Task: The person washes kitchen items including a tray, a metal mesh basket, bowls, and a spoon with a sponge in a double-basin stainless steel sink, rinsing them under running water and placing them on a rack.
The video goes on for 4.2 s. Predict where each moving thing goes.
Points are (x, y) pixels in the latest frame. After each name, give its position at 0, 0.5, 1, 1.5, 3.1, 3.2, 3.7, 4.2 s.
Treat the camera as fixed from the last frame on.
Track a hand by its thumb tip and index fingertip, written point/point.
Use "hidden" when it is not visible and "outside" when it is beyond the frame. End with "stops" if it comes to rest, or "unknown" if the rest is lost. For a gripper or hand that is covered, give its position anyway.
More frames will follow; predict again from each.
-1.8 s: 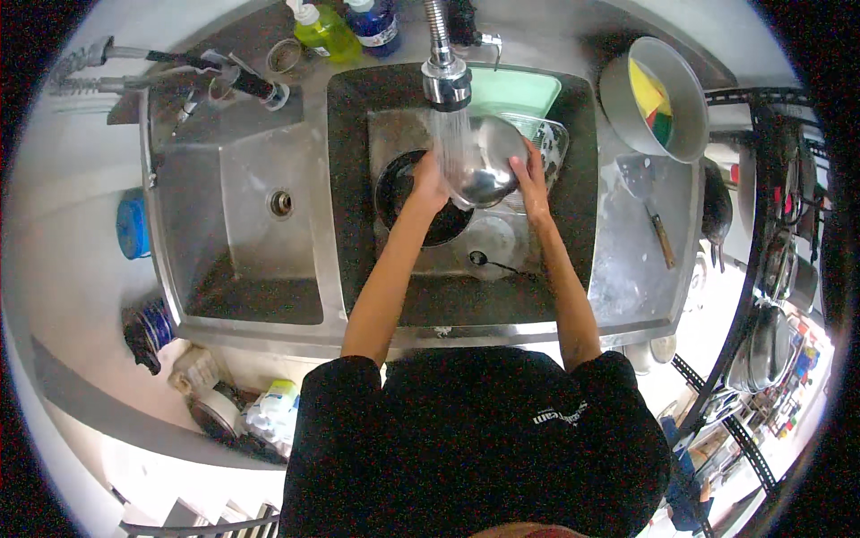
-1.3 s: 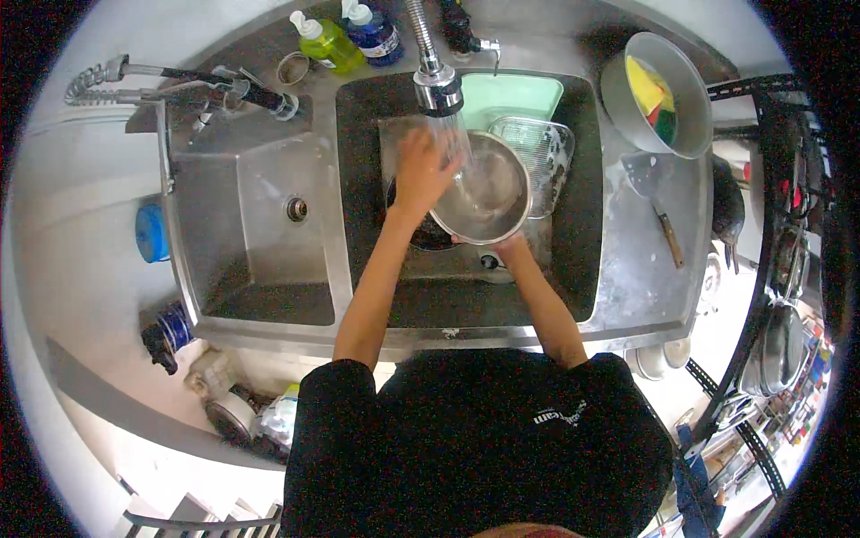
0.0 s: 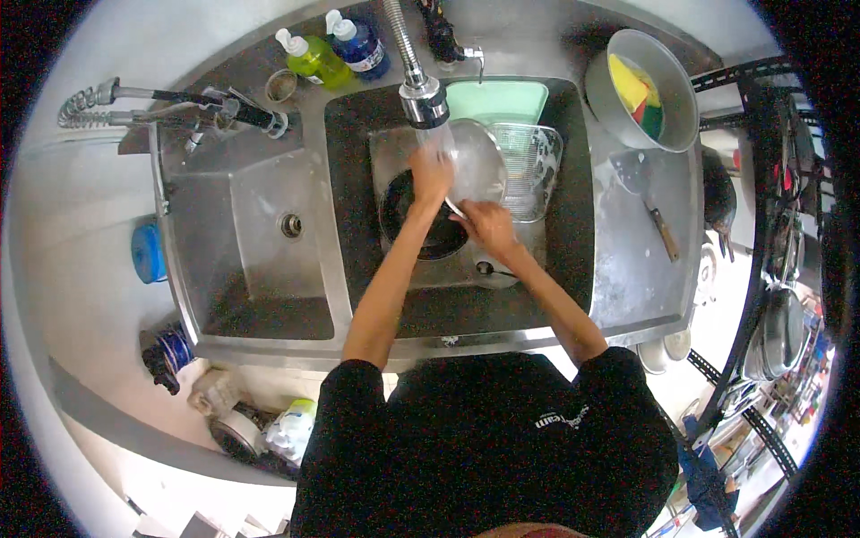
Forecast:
stainless steel bowl: (470, 167) (450, 174) (433, 151) (498, 146) hidden hidden hidden hidden
small dark spoon: (496, 270) (496, 270) (496, 270) (496, 270) (496, 270) (500, 271) (498, 288) (462, 198)
left hand: (443, 156)/(447, 134) (403, 152)/(412, 155) (391, 157)/(403, 152) (444, 150)/(440, 156) (480, 276)/(479, 272) (483, 268)/(484, 265) (479, 286)/(481, 276) (459, 205)/(453, 204)
right hand: (459, 215)/(459, 202) (484, 137)/(472, 147) (425, 195)/(418, 167) (529, 184)/(519, 151) (800, 230)/(808, 220) (801, 228)/(809, 219) (737, 212)/(744, 211) (475, 209)/(468, 190)

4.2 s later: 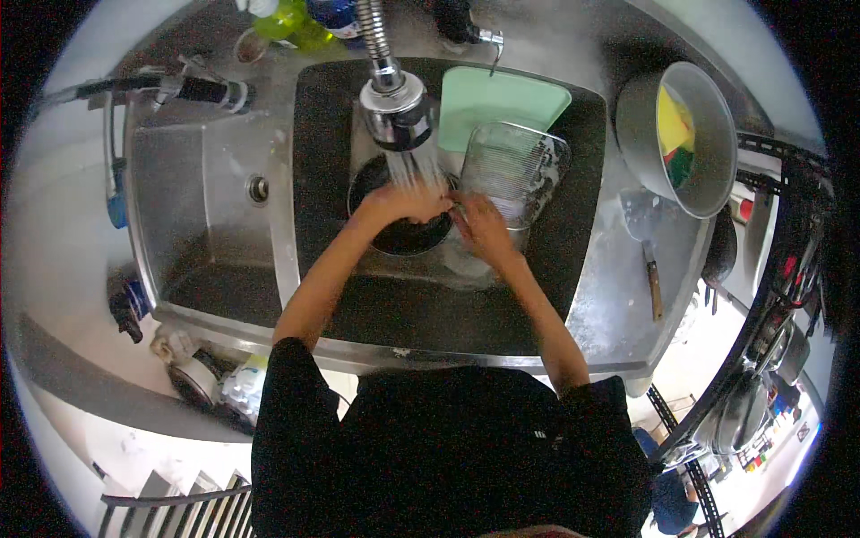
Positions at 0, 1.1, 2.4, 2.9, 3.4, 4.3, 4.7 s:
small dark spoon: (451, 202) hidden (813, 326) hidden hidden hidden hidden
round clear plastic plate: (468, 258) (468, 258) (468, 258) (468, 258) (468, 258) (448, 177) (427, 205)
left hand: (447, 208)/(440, 204) (362, 119)/(363, 99) (416, 183)/(411, 170) (432, 289)/(423, 274) (439, 272)/(434, 260) (429, 224)/(409, 205) (442, 243)/(410, 230)
right hand: (463, 217)/(461, 194) (408, 174)/(406, 158) (814, 328)/(818, 329) unknown

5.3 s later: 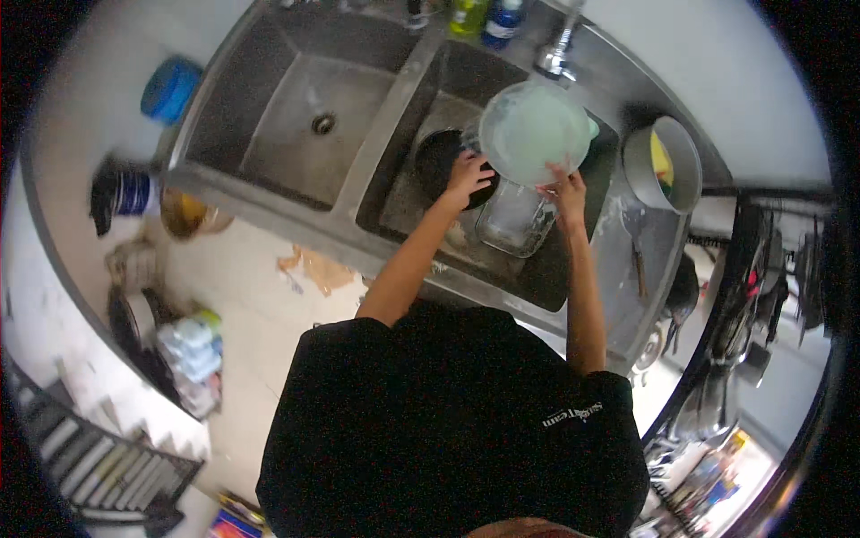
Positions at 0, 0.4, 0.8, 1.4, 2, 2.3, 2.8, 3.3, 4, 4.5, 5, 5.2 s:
round clear plastic plate: (533, 133) (496, 129) (481, 130) (518, 161) (479, 117) (538, 141) (572, 156) (806, 331) (817, 337) hidden hidden hidden
left hand: (485, 156)/(478, 150) (473, 147)/(458, 121) (460, 129)/(445, 121) (496, 118)/(490, 138) (431, 96)/(439, 110) (506, 107)/(505, 116) (516, 108)/(510, 117) (533, 126)/(538, 107) (483, 131)/(485, 119) (471, 159)/(470, 148) (497, 224)/(497, 211) (534, 186)/(541, 171)
right hand: (559, 166)/(558, 161) (527, 165)/(518, 160) (494, 172)/(503, 155) (564, 160)/(553, 166) (507, 99)/(518, 91) (579, 135)/(572, 138) (600, 178)/(599, 179) (781, 389)/(781, 386) (809, 372)/(807, 366) unknown

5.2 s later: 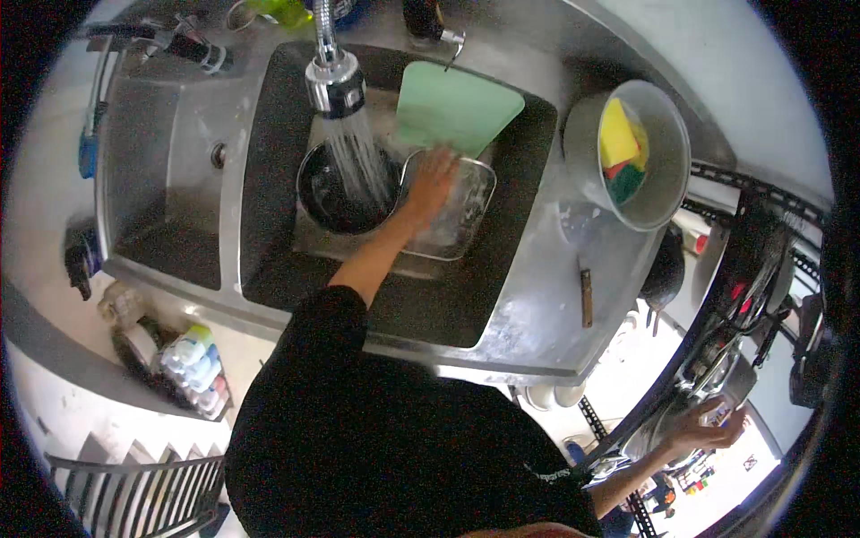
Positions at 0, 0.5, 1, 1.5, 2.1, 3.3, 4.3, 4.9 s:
metal mesh basket: (447, 204) (434, 219) (377, 192) (336, 157) (359, 161) (340, 169) (309, 151) (306, 167)
left hand: (448, 178)/(455, 157) (420, 207)/(427, 194) (353, 258)/(351, 232) (266, 149)/(267, 144) (317, 132)/(326, 130) (270, 116)/(294, 118) (233, 123)/(257, 118) (168, 163)/(180, 149)
right hand: (727, 394)/(738, 406) (556, 322)/(562, 305) (369, 170)/(373, 159) (428, 161)/(408, 152) (433, 192)/(429, 181) (434, 146)/(425, 141) (397, 99)/(390, 97) (364, 153)/(354, 163)

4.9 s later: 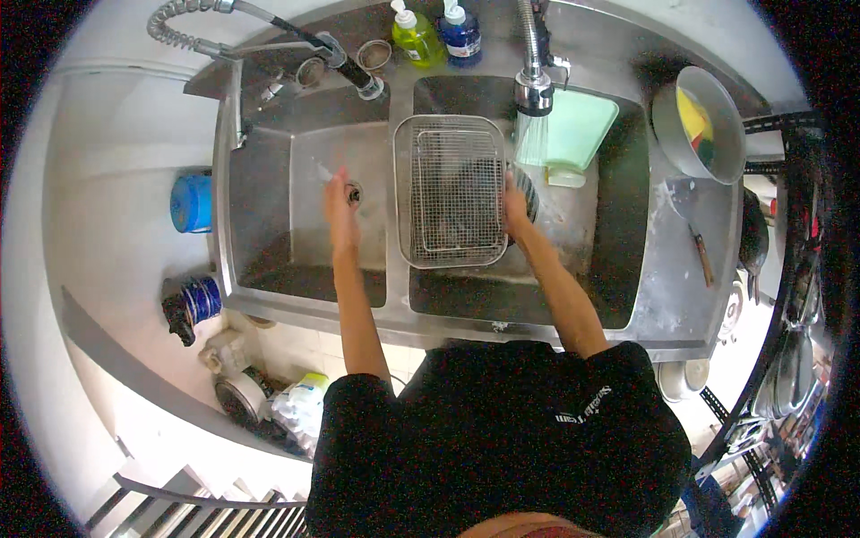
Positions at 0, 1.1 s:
metal mesh basket: (451, 191) (553, 176)
left hand: (337, 178)/(340, 171) (540, 140)/(545, 145)
right hand: (505, 171)/(493, 184) (594, 191)/(581, 186)

